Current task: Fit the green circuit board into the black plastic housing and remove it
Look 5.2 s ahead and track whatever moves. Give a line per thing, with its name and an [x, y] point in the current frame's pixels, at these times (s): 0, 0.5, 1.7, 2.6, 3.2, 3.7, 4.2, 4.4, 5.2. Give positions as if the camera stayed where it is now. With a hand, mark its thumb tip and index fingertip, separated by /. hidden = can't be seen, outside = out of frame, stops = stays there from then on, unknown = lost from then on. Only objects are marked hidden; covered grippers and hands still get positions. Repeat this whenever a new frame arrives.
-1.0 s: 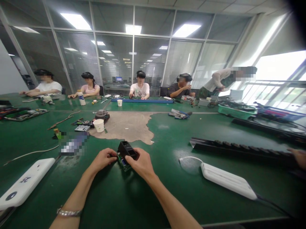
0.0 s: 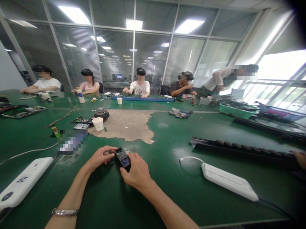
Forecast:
black plastic housing: [123, 159] [124, 155] [127, 147] [123, 158] [125, 154] [138, 148] [135, 146] [131, 149] [123, 158]
left hand: [115, 155]/[118, 148] [116, 154]/[118, 149] [116, 159]/[115, 157] [117, 160]/[118, 152] [116, 159]/[118, 149] [117, 158]/[118, 154] [117, 157]/[117, 156] [117, 158]/[117, 156] [114, 155]/[117, 149]
right hand: [124, 168]/[128, 158] [124, 164]/[127, 160] [132, 153]/[133, 152] [124, 170]/[128, 157] [127, 160]/[129, 154] [140, 153]/[142, 149] [137, 151]/[139, 150] [133, 154]/[134, 153] [126, 167]/[130, 157]

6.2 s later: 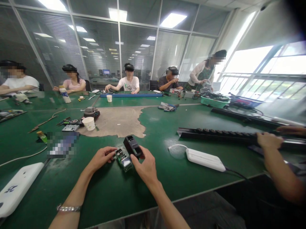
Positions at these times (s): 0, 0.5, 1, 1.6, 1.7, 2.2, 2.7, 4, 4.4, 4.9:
black plastic housing: [133, 147] [138, 151] [130, 151] [123, 160] [123, 160] [121, 155] [128, 145] [123, 154] [120, 157] [118, 160]
right hand: [135, 156]/[137, 147] [139, 160]/[144, 148] [133, 161]/[136, 150] [126, 169]/[128, 159] [126, 170]/[128, 160] [120, 164]/[124, 156] [130, 153]/[132, 145] [125, 160]/[126, 155] [121, 166]/[125, 158] [118, 167]/[124, 159]

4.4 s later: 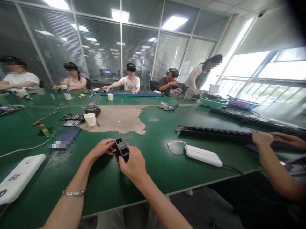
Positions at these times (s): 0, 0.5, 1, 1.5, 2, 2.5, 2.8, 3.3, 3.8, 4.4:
black plastic housing: [121, 149] [120, 151] [123, 156] [138, 145] [140, 148] [124, 152] [122, 156] [123, 161] [126, 164] [150, 154]
green circuit board: hidden hidden hidden [123, 158] [123, 158] [120, 162] hidden hidden hidden [124, 171]
left hand: [116, 142]/[118, 141] [116, 142]/[117, 146] [117, 144]/[120, 147] [115, 155]/[121, 148] [115, 155]/[120, 152] [115, 155]/[118, 154] [115, 150]/[119, 147] [117, 148]/[117, 154] [114, 150]/[117, 148] [114, 176]/[117, 167]
right hand: [122, 157]/[127, 150] [120, 159]/[125, 151] [123, 163]/[127, 156] [139, 151]/[142, 145] [142, 153]/[145, 148] [127, 157]/[128, 152] [123, 163]/[126, 157] [123, 170]/[126, 165] [128, 171]/[129, 164] [151, 159]/[156, 154]

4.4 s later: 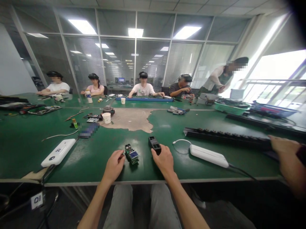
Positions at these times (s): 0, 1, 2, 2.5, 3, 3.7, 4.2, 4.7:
black plastic housing: [154, 145] [132, 148] [130, 156] [140, 146] [157, 154] [138, 160] [134, 163] [133, 167]
green circuit board: [131, 155] [126, 156] [129, 158] [131, 159] [131, 163] [132, 169] hidden hidden
left hand: [124, 156]/[126, 151] [124, 157]/[123, 146] [130, 169]/[122, 145] [135, 173]/[120, 145] [135, 175]/[121, 147] [135, 180]/[121, 149] [129, 175]/[119, 149] [123, 164]/[124, 150]
right hand: [155, 149]/[159, 146] [133, 154]/[136, 151] [131, 162]/[135, 154] [141, 153]/[144, 148] [158, 161]/[162, 157] [139, 164]/[142, 163] [132, 169]/[140, 165] [130, 175]/[138, 170]

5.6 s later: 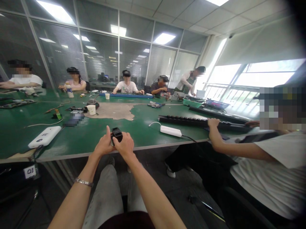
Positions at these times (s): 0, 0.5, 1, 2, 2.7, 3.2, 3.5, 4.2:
black plastic housing: [117, 135] [117, 135] [117, 137] [116, 135] [115, 127] [129, 133] [129, 133] [116, 134]
right hand: [116, 138]/[121, 136] [116, 138]/[121, 136] [116, 140]/[121, 138] [115, 138]/[120, 137] [117, 131]/[121, 129] [129, 136]/[134, 134] [129, 135]/[133, 134] [115, 138]/[122, 135]

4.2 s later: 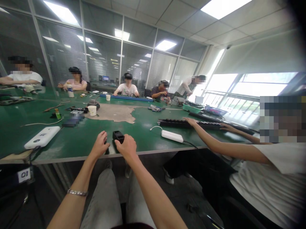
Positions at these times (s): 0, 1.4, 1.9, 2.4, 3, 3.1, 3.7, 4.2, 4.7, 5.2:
black plastic housing: [118, 137] [133, 136] [132, 138] [122, 134] [119, 139] [119, 139] [123, 132] [134, 138] [135, 139] [121, 136]
left hand: [109, 143]/[109, 132] [119, 150]/[111, 133] [119, 150]/[115, 136] unknown
right hand: [117, 141]/[124, 139] [131, 141]/[138, 138] [132, 140]/[136, 140] [123, 135]/[127, 137] [118, 144]/[124, 141] [118, 144]/[124, 142] [123, 135]/[128, 134] [133, 142]/[139, 139] [135, 142]/[138, 140] [120, 140]/[125, 138]

